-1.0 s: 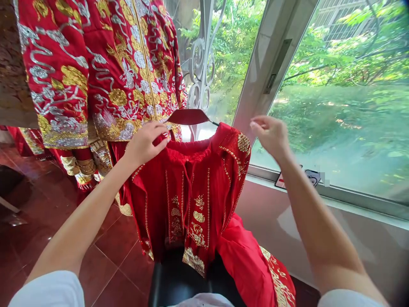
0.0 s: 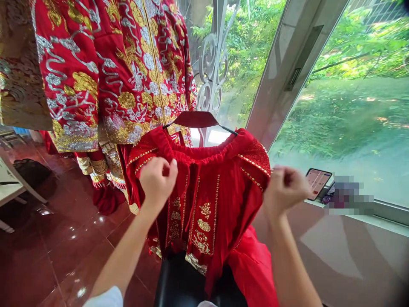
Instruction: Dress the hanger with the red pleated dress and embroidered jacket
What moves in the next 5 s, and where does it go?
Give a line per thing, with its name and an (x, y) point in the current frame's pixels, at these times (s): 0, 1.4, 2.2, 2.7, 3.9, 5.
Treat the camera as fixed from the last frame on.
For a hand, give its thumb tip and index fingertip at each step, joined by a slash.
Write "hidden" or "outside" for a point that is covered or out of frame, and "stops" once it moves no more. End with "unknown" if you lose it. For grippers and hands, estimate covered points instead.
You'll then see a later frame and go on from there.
left hand: (174, 157)/(170, 162) (187, 179)/(182, 174) (168, 183)/(168, 184) (150, 187)/(153, 186) (192, 161)/(185, 158) (178, 139)/(170, 139)
right hand: (273, 164)/(267, 172) (191, 188)/(191, 191) (189, 189)/(189, 192) (192, 187)/(193, 192) (214, 152)/(207, 154) (230, 135)/(225, 131)

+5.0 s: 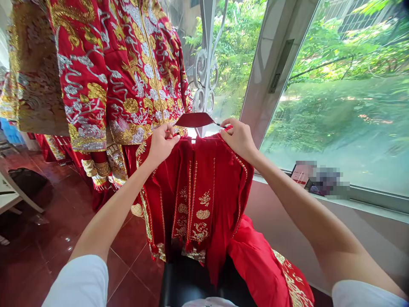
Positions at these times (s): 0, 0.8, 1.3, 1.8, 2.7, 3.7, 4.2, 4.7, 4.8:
red pleated dress: (197, 196) (198, 195) (197, 193) stops
left hand: (179, 137)/(172, 137) (202, 137)/(197, 140) (182, 136)/(183, 139) (173, 130)/(176, 133) (188, 134)/(186, 134) (171, 124)/(172, 127) (193, 136)/(188, 137) (192, 142)/(192, 142) (192, 143)/(194, 142)
right hand: (223, 132)/(218, 129) (200, 130)/(199, 118) (206, 141)/(202, 130) (217, 147)/(210, 128) (213, 149)/(208, 152) (204, 144)/(209, 149) (197, 135)/(194, 140) (197, 137)/(196, 146) (198, 138)/(194, 144)

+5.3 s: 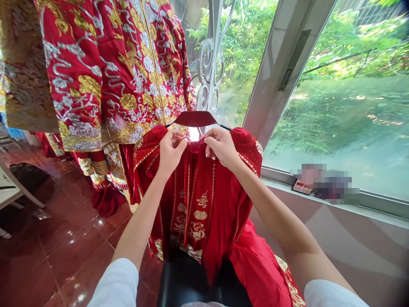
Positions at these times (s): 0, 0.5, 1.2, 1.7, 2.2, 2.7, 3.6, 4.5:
left hand: (186, 139)/(183, 137) (187, 142)/(183, 140) (183, 140)/(182, 138) (179, 143)/(177, 141) (194, 170)/(194, 163) unknown
right hand: (206, 141)/(206, 140) (210, 141)/(216, 138) (214, 141)/(218, 138) (219, 139)/(222, 132) (195, 156)/(192, 161) (192, 155)/(189, 158) (194, 160)/(203, 165) (268, 244)/(272, 248)

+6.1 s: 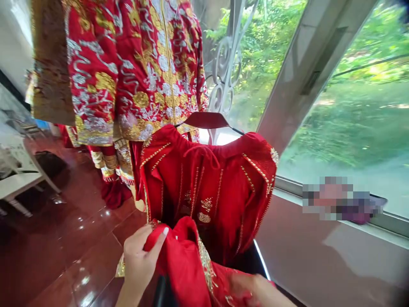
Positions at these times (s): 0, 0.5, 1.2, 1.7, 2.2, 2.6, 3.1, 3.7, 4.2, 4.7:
red jacket with gold embroidery: (189, 269) (111, 249) (114, 202) (135, 206) (143, 195) (139, 183) (143, 173) (169, 200) (171, 193) (167, 192)
right hand: (223, 288)/(212, 244) (91, 210)/(88, 207) (131, 157)/(135, 157) (158, 143)/(161, 141) (161, 133)/(161, 132) (177, 134)/(178, 129) (169, 106)/(164, 105) (181, 119)/(184, 121) (178, 119)/(179, 120) (181, 116)/(183, 119)

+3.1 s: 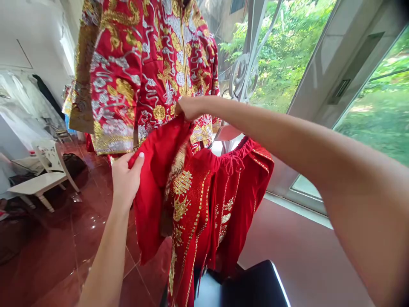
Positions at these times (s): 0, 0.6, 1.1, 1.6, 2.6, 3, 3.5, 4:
red jacket with gold embroidery: (160, 183) (184, 214) (183, 204) (181, 203) (181, 199) (179, 198) (173, 190) (170, 185)
left hand: (141, 151)/(139, 162) (198, 160)/(197, 161) (199, 141)/(191, 130) (201, 144)/(198, 142) (203, 140)/(203, 133) (225, 149)/(221, 150) (245, 142)/(245, 144) (226, 154)/(229, 146)
right hand: (184, 117)/(180, 116) (196, 131)/(199, 132) (193, 130)/(194, 130) (196, 127)/(198, 130) (246, 145)/(238, 148) (248, 136)/(243, 140) (245, 152)/(248, 150) (240, 144)/(247, 145)

